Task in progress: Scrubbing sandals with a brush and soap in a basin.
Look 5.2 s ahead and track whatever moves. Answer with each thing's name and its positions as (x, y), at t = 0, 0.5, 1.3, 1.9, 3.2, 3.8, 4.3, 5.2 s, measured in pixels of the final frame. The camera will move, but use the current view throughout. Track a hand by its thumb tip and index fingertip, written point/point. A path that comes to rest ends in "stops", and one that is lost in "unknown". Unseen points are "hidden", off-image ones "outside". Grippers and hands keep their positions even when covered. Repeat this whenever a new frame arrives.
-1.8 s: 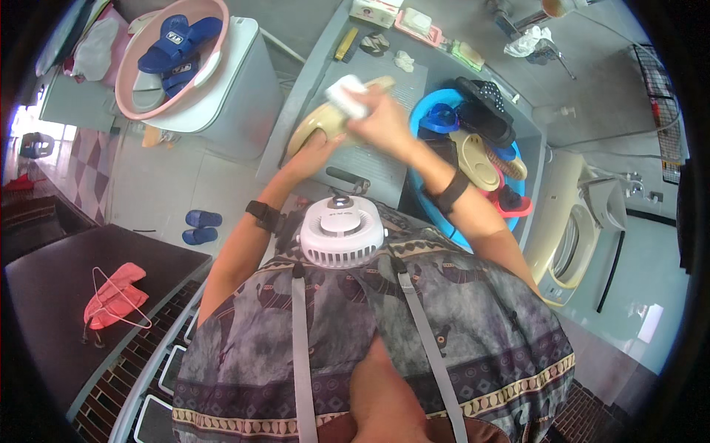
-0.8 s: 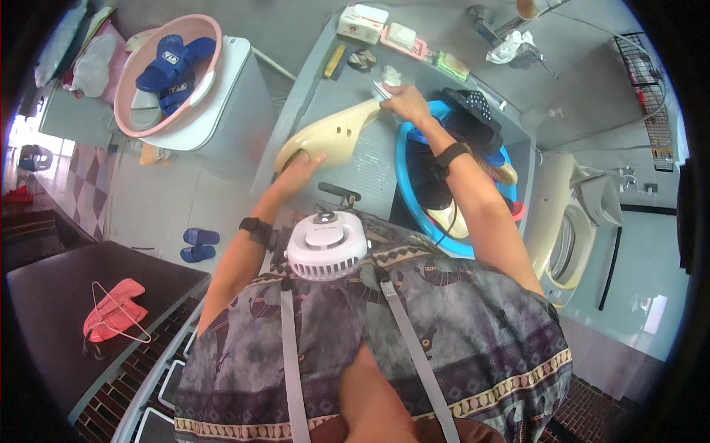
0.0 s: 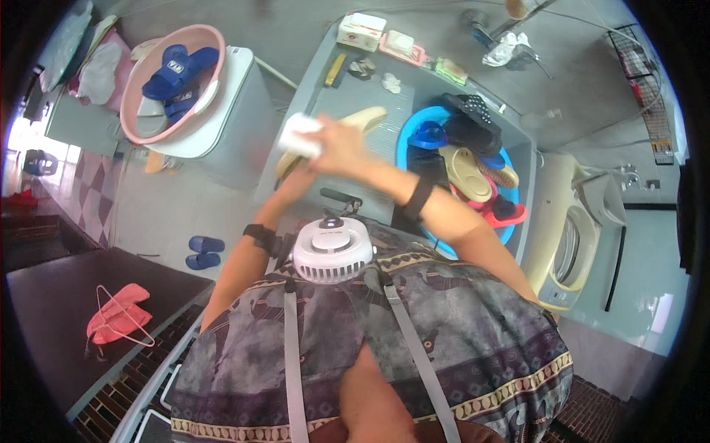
beige slide sandal: (331, 140) (320, 146) (317, 125) (336, 144) (319, 143) (314, 141) (327, 143) (306, 150)
white scrub brush: (302, 136) (328, 109) (437, 166) (439, 196) (351, 120) (339, 116) (431, 96) (502, 130)
left hand: (321, 163)/(316, 153) (327, 158)/(325, 149) (347, 143)/(344, 112) (301, 177)/(317, 134) (304, 174)/(304, 161) (293, 167)/(296, 153) (287, 170)/(300, 152) (276, 188)/(283, 164)
right hand: (319, 152)/(313, 128) (339, 133)/(332, 111) (434, 173)/(437, 147) (436, 202)/(441, 178) (343, 149)/(337, 125) (340, 135)/(344, 111) (427, 100)/(432, 87) (498, 144)/(489, 127)

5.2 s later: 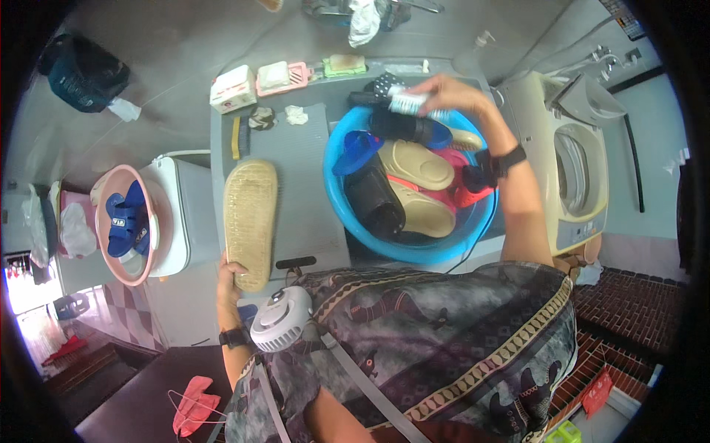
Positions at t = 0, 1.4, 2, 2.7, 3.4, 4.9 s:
beige slide sandal: (251, 223) (249, 232) (250, 229) (258, 212) (272, 186) (265, 200)
white scrub brush: (416, 103) (415, 197) (415, 197) (415, 197) (415, 197) (253, 183)
left hand: (242, 270)/(241, 243) (240, 279)/(238, 253) (242, 277)/(240, 250) (246, 239)/(249, 223) (247, 218)/(252, 202) (247, 220)/(251, 206)
right hand: (423, 118)/(406, 101) (391, 75)/(391, 73) (402, 64)/(402, 65) (267, 172)/(262, 170) (307, 183)/(293, 171) (270, 199)/(256, 177)

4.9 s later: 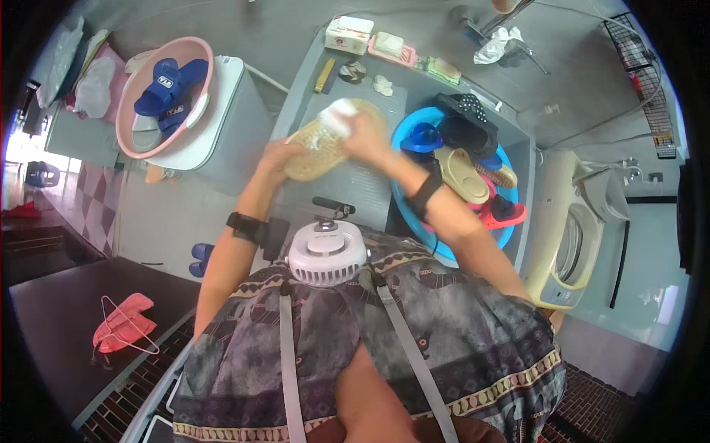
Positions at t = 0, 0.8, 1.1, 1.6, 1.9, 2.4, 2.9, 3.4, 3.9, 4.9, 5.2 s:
white scrub brush: (338, 117) (378, 105) (351, 103) (376, 107) (385, 121) (333, 147) (373, 120) (368, 110) (333, 122) (346, 120) (380, 121)
left hand: (305, 150)/(311, 141) (308, 152)/(311, 141) (305, 157)/(307, 143) (309, 154)/(311, 143) (305, 155)/(306, 143) (301, 154)/(301, 142) (302, 157)/(303, 147) (302, 159)/(304, 147) (297, 159)/(300, 148) (294, 160)/(296, 149) (295, 161)/(296, 152)
right hand: (340, 142)/(335, 117) (353, 126)/(349, 107) (351, 128)/(348, 109) (362, 129)/(359, 111) (372, 134)/(370, 117) (335, 160)/(335, 139) (365, 141)/(365, 126) (356, 130)/(356, 116) (343, 134)/(339, 114) (349, 140)/(345, 118) (368, 129)/(363, 113)

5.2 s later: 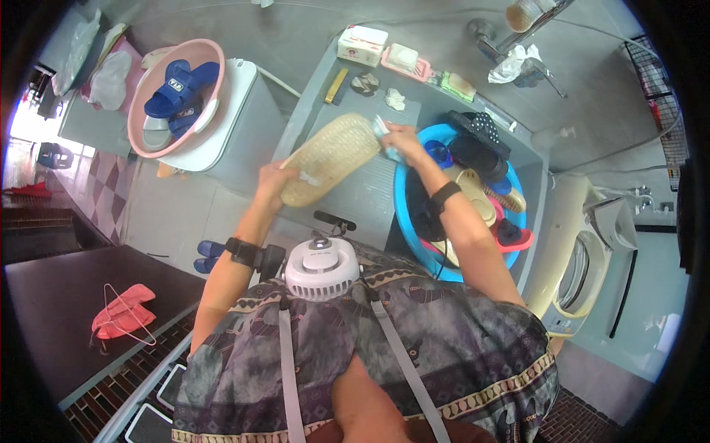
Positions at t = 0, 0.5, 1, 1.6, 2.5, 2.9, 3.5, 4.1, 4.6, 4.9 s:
beige slide sandal: (330, 157) (321, 157) (324, 158) (322, 156) (339, 159) (336, 161) (325, 154) (337, 139) (323, 141) (320, 136)
white scrub brush: (385, 136) (332, 160) (370, 131) (321, 148) (373, 111) (383, 124) (395, 123) (385, 80) (346, 71) (370, 70)
left hand: (297, 175)/(299, 165) (289, 177)/(293, 166) (294, 175)/(298, 164) (297, 172)/(301, 158) (305, 175)/(309, 159) (302, 180)/(306, 163) (292, 182)/(294, 166) (335, 131)/(317, 86) (328, 116)/(323, 100) (321, 114)/(314, 94)
right hand: (373, 143)/(369, 126) (348, 165)/(344, 141) (363, 157)/(358, 137) (334, 162)/(325, 136) (359, 132)/(357, 112) (367, 133)/(368, 114) (397, 124)/(386, 120) (395, 93)/(369, 77) (348, 99)/(343, 58) (362, 90)/(370, 53)

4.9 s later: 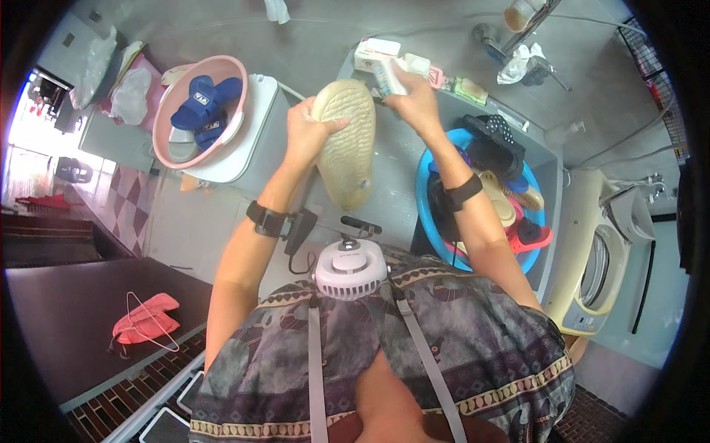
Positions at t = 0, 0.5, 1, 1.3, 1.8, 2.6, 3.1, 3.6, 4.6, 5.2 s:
beige slide sandal: (345, 143) (346, 146) (343, 145) (339, 144) (346, 149) (330, 147) (319, 147) (343, 163) (352, 155) (353, 158)
white scrub brush: (388, 80) (358, 78) (360, 77) (370, 89) (357, 82) (359, 111) (374, 153) (371, 149) (331, 136) (360, 135)
left hand: (346, 121)/(338, 103) (345, 121)/(338, 104) (343, 127)/(334, 106) (339, 130)/(331, 105) (347, 134)/(341, 111) (326, 131)/(318, 110) (305, 128)/(295, 111) (310, 159)/(317, 160) (330, 175)/(321, 151) (329, 175)/(321, 154)
right hand: (382, 99)/(387, 63) (353, 111)/(346, 70) (358, 112)/(344, 74) (367, 110)/(357, 72) (365, 107)/(345, 73) (357, 135)/(349, 92) (378, 174)/(372, 138) (377, 170)/(367, 138) (343, 160)/(335, 131) (361, 157)/(354, 132)

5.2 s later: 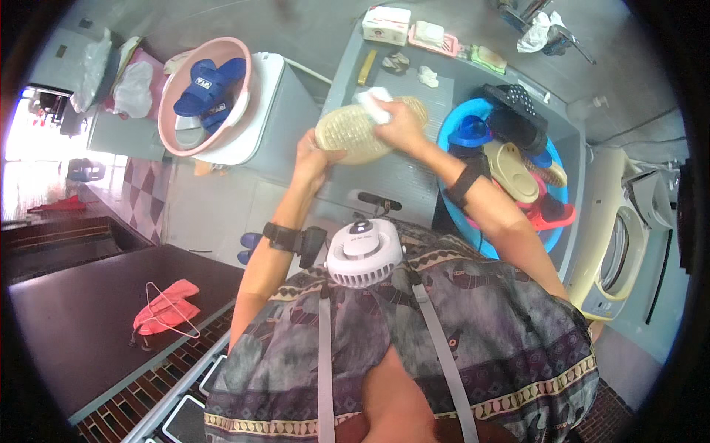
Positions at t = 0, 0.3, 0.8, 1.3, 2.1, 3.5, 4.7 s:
beige slide sandal: (367, 130) (364, 127) (364, 122) (357, 126) (356, 135) (357, 144) (352, 144)
white scrub brush: (374, 105) (384, 107) (345, 137) (406, 112) (415, 106) (401, 101) (395, 122)
left hand: (343, 148)/(333, 127) (341, 147)/(330, 127) (331, 141)/(326, 127) (329, 143)/(323, 133) (327, 149)/(315, 139) (328, 163)/(314, 151) (325, 159)/(313, 148)
right hand: (376, 128)/(367, 102) (378, 133)/(371, 107) (362, 151)/(349, 128) (397, 132)/(392, 110) (407, 121)/(406, 101) (392, 120)/(387, 106) (401, 140)/(395, 121)

